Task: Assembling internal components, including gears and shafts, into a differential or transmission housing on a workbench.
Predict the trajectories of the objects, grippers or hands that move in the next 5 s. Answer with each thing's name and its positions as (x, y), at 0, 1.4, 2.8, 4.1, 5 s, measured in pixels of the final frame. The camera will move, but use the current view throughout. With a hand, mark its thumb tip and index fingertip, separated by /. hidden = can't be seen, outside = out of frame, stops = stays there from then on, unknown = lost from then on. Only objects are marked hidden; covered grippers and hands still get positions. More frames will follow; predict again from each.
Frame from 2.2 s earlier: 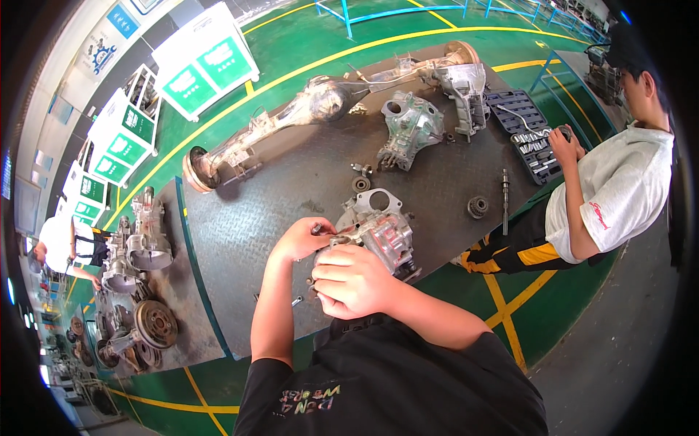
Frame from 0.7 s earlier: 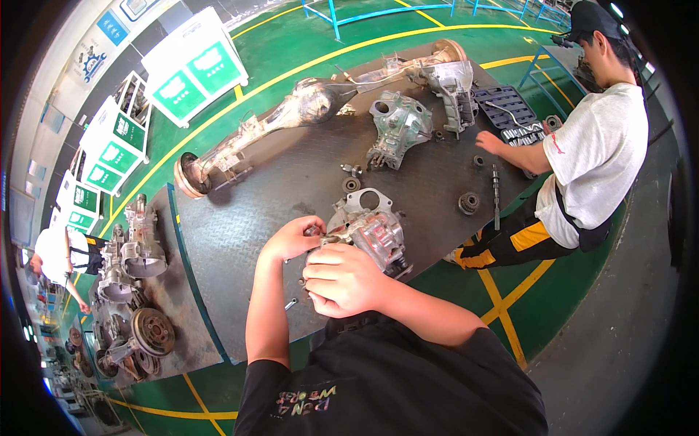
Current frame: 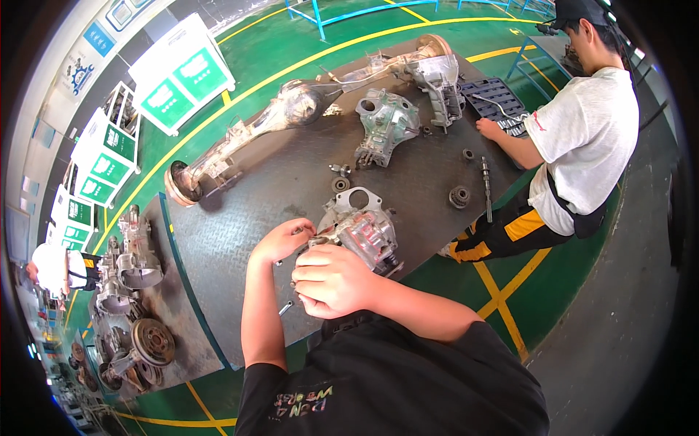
smaller silver combination wrench: (298, 230) (298, 232) (301, 230) (314, 226) (316, 222)
left hand: (309, 240)/(314, 234) (310, 240)/(312, 236) (307, 238)/(312, 235) (323, 232)/(327, 228) (324, 235)/(324, 232)

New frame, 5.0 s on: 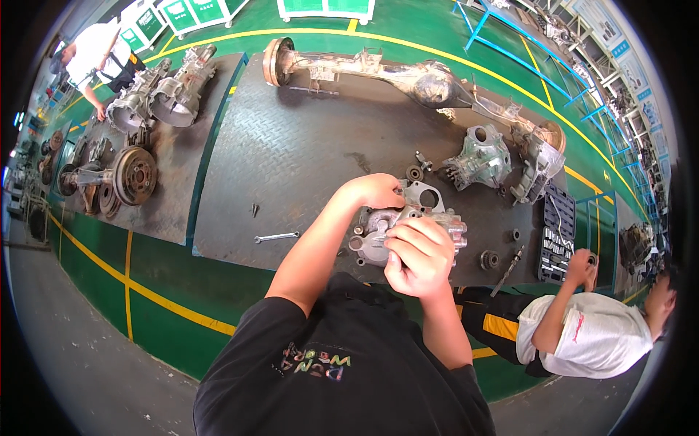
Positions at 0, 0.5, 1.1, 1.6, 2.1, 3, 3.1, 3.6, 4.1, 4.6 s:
smaller silver combination wrench: (398, 191) (399, 191) (394, 190) (390, 188) (390, 188) (396, 191) (397, 192) (397, 188) (403, 180) (335, 175)
left hand: (398, 207)/(395, 203) (397, 206)/(399, 202) (397, 206)/(399, 203) (398, 207)/(398, 203) (401, 205)/(399, 203) (400, 205)/(401, 204) (400, 204)/(400, 203) (401, 206)/(400, 200) (409, 199)/(407, 198) (367, 181)/(371, 181)

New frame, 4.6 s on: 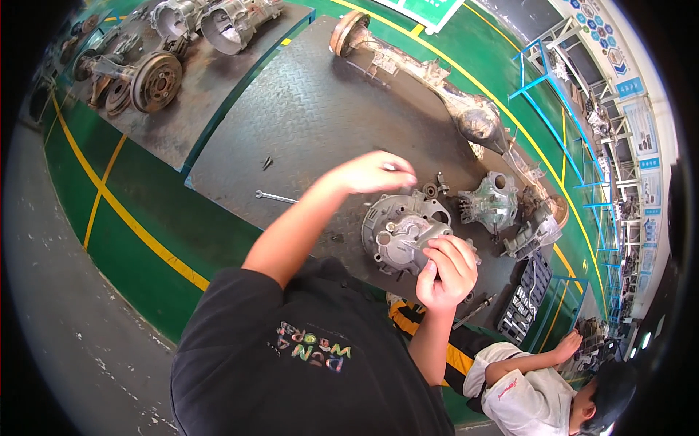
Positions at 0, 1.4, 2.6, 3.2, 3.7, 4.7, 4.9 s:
smaller silver combination wrench: (389, 167) (231, 185) (238, 170) stops
larger silver combination wrench: (277, 197) (277, 197) (284, 198) (286, 204) (280, 210) (399, 204) (402, 207)
left hand: (409, 183)/(409, 185) (240, 179)/(241, 170) (274, 205)/(275, 202) (276, 204)/(275, 203) (271, 208)/(270, 208) (369, 208)/(364, 205) (373, 216)/(375, 212)

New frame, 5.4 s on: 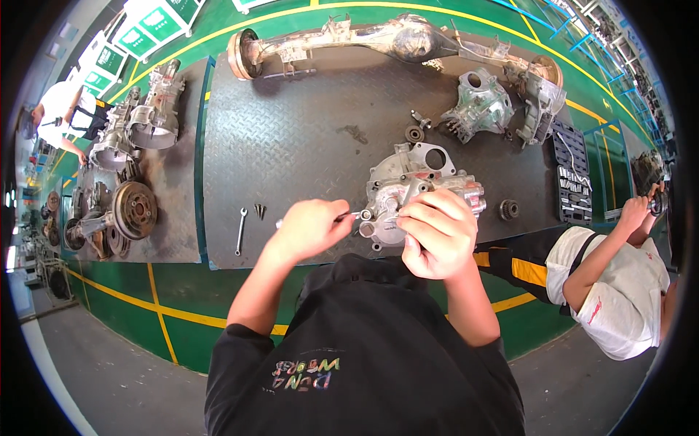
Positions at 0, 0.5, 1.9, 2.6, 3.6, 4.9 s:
larger silver combination wrench: (333, 218) (349, 210) (355, 204) (357, 203) (352, 197) (353, 211)
left hand: (353, 220)/(339, 219) (371, 218)/(365, 213) (372, 218)/(363, 211) (373, 210)/(355, 210) (371, 212)/(362, 208) (371, 221)/(367, 218)

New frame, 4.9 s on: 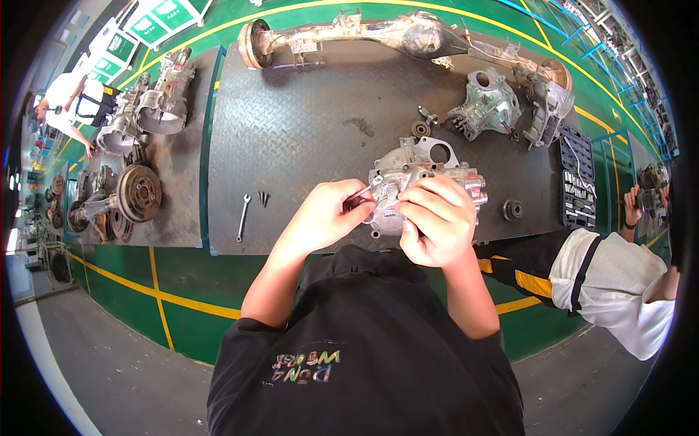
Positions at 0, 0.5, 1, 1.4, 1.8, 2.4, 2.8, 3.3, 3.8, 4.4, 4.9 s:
larger silver combination wrench: (354, 196) (358, 187) (343, 198) (302, 234) (288, 246) (281, 218) (304, 198) (322, 227) (293, 269) stops
long hex-head bolt: hidden hidden (362, 217) (343, 205) (333, 217) (363, 226) (363, 204) (357, 232) (374, 251) (372, 239) (369, 237)
left hand: (371, 207)/(367, 204) (375, 202)/(369, 199) (359, 235)/(363, 219) (350, 219)/(339, 197) (346, 229)/(328, 209) (363, 238)/(359, 215) (333, 204)/(331, 175) (323, 235)/(335, 193) (346, 276)/(355, 247) (341, 267)/(340, 238) unknown
right hand: (409, 217)/(408, 207) (409, 215)/(407, 205) (408, 214)/(408, 205) (410, 218)/(409, 206) (408, 216)/(408, 205) (373, 249)/(361, 225) (372, 235)/(384, 239) (370, 256)/(388, 259) (368, 233)/(361, 217) (372, 229)/(364, 214) (372, 227)/(364, 211)

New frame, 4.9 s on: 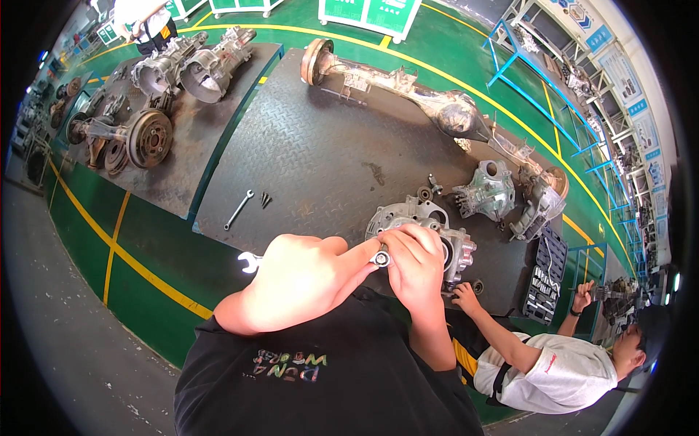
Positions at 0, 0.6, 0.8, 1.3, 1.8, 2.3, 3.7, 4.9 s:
larger silver combination wrench: (324, 265) (333, 268) (337, 270) (337, 275) (334, 275) (335, 268) (244, 225) (245, 215)
long hex-head bolt: (381, 259) (385, 257) (390, 257) (385, 255) (384, 257) (386, 257) (387, 250) (372, 239)

